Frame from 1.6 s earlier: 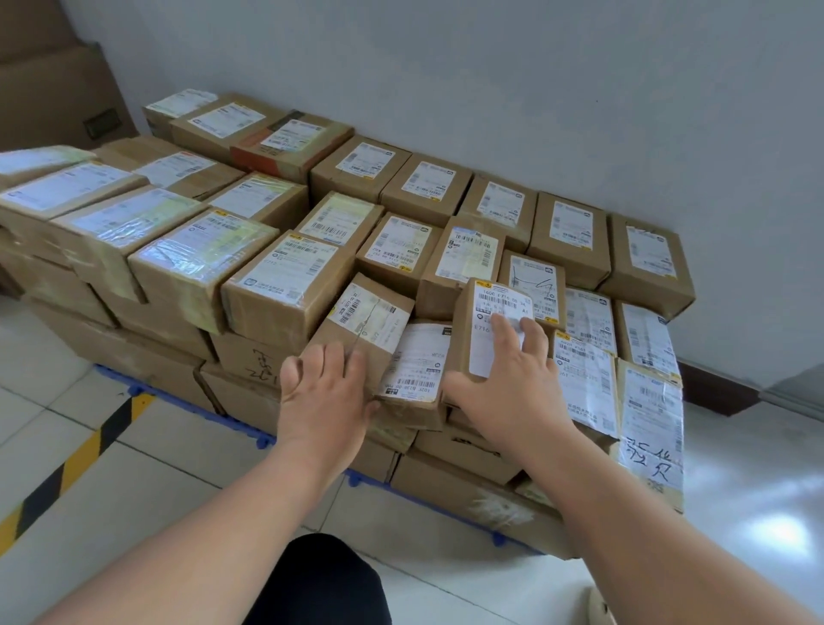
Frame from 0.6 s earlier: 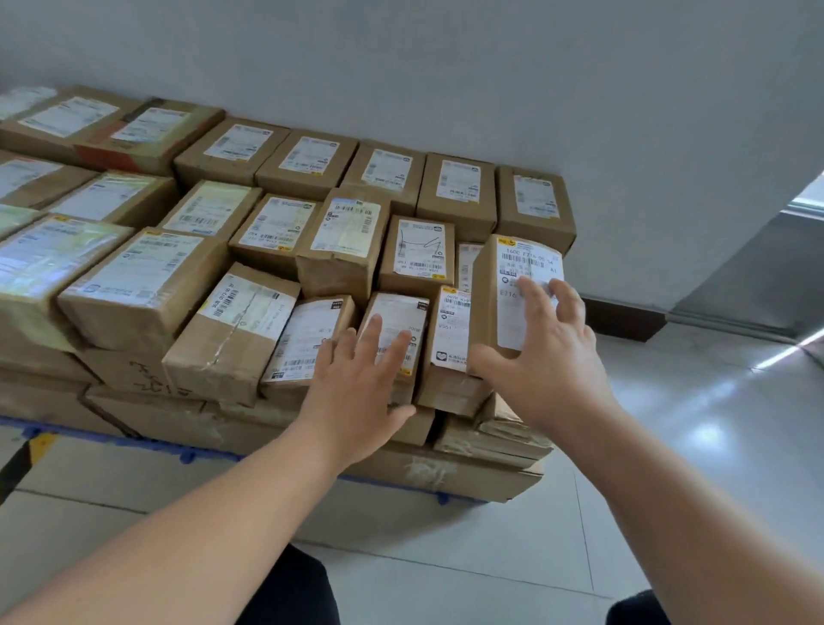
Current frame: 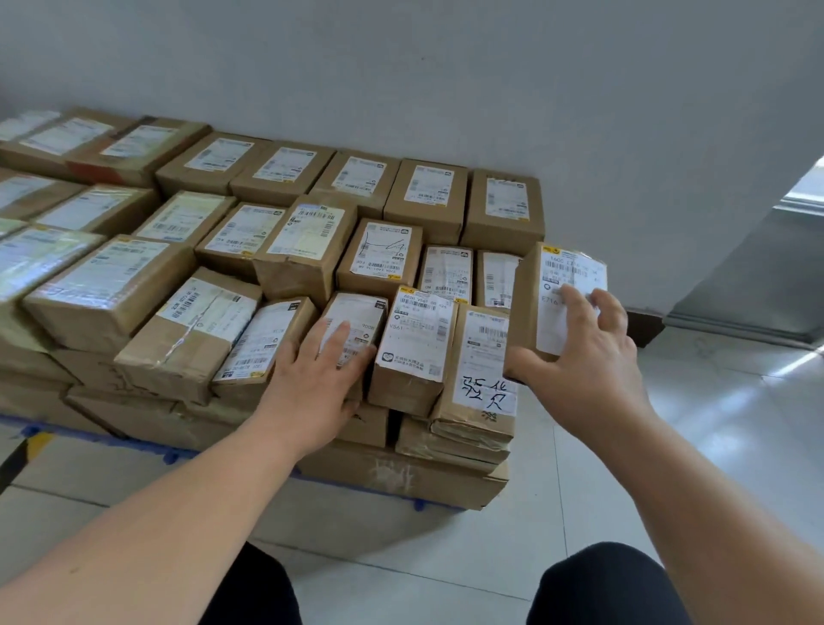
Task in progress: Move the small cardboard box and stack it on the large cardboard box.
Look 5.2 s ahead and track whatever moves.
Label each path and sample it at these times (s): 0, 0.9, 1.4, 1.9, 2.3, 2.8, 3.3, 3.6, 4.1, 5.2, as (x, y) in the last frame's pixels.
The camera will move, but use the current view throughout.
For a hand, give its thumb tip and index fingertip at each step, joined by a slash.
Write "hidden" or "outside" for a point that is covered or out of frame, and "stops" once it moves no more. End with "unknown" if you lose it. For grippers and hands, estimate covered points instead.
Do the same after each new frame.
small cardboard box with white shipping label: (559, 307) (550, 362) (551, 357) (505, 236) (358, 210) outside outside outside outside outside
left hand: (360, 393)/(371, 332) (391, 403)/(400, 318) (420, 394)/(416, 332) (380, 290)/(355, 229) (170, 253)/(133, 193) unknown
right hand: (512, 350)/(566, 279) (517, 398)/(556, 344) (521, 393)/(561, 339) (465, 277)/(509, 211) (311, 239)/(346, 173) outside unknown

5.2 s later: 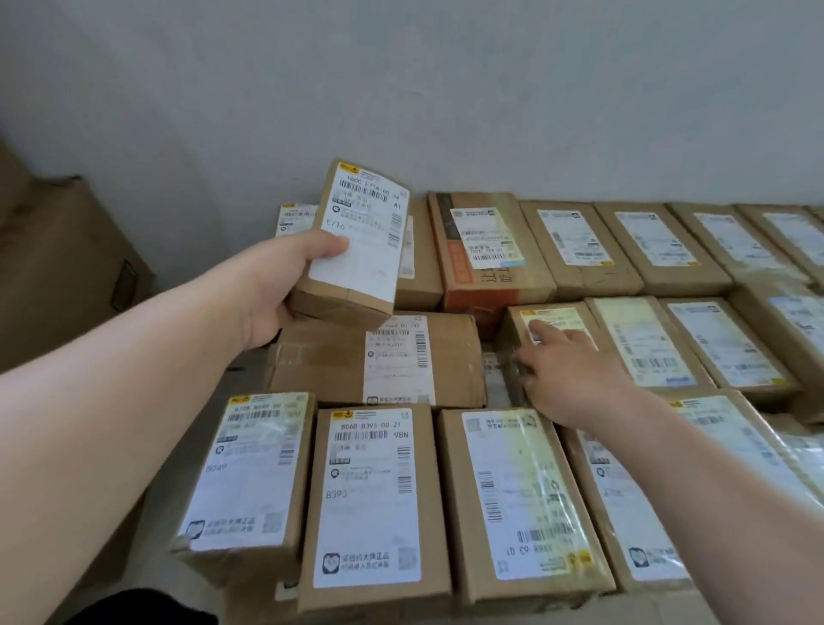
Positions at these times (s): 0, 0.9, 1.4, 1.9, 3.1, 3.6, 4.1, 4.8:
small cardboard box with white shipping label: (354, 241) (338, 300) (237, 322) (281, 355) stops
wide flat cardboard box with red-marked label: (376, 358) (415, 356) (421, 350) (428, 346) stops
left hand: (349, 244)/(352, 246) (334, 302)/(338, 310) (224, 322)/(236, 324) (271, 361)/(274, 375) (301, 310)/(273, 274) (302, 296)/(273, 238) (267, 318)/(236, 300) (208, 508)/(235, 375)
right hand: (530, 376)/(507, 352) (476, 369)/(486, 358) (339, 348)/(354, 324) (328, 366)/(343, 344) (359, 337)/(371, 297) (326, 313)/(349, 263) (311, 323)/(341, 268) (219, 513)/(274, 396)

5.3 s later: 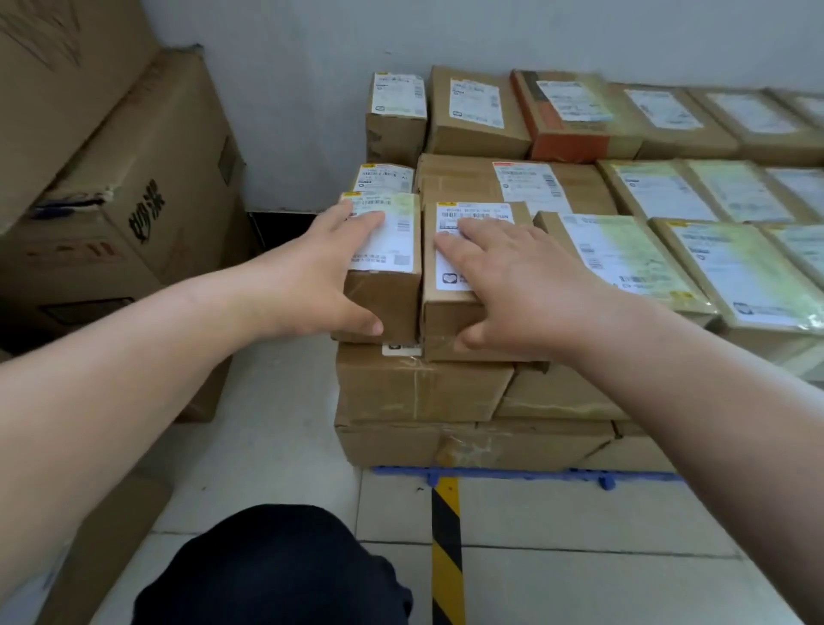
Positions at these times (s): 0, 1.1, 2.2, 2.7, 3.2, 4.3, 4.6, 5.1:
left hand: (389, 334)/(382, 204) (705, 351)/(698, 205) outside outside outside outside outside outside
right hand: (444, 343)/(430, 221) (676, 353)/(719, 212) outside outside outside outside outside outside

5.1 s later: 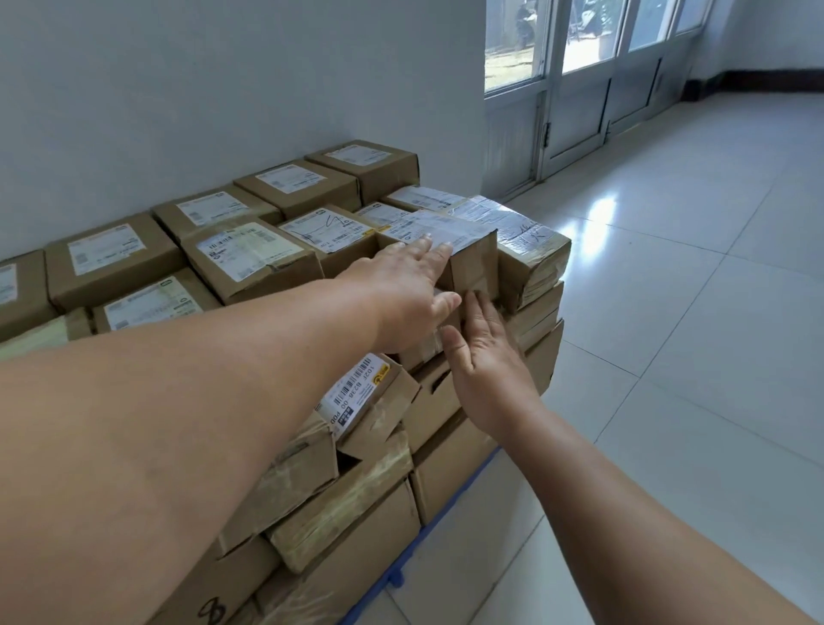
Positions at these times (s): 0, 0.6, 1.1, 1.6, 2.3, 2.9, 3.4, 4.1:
left hand: (458, 286)/(448, 231) (367, 313)/(363, 233) (25, 63)/outside unknown
right hand: (444, 324)/(468, 286) (433, 341)/(473, 290) (440, 126)/(570, 70) unknown

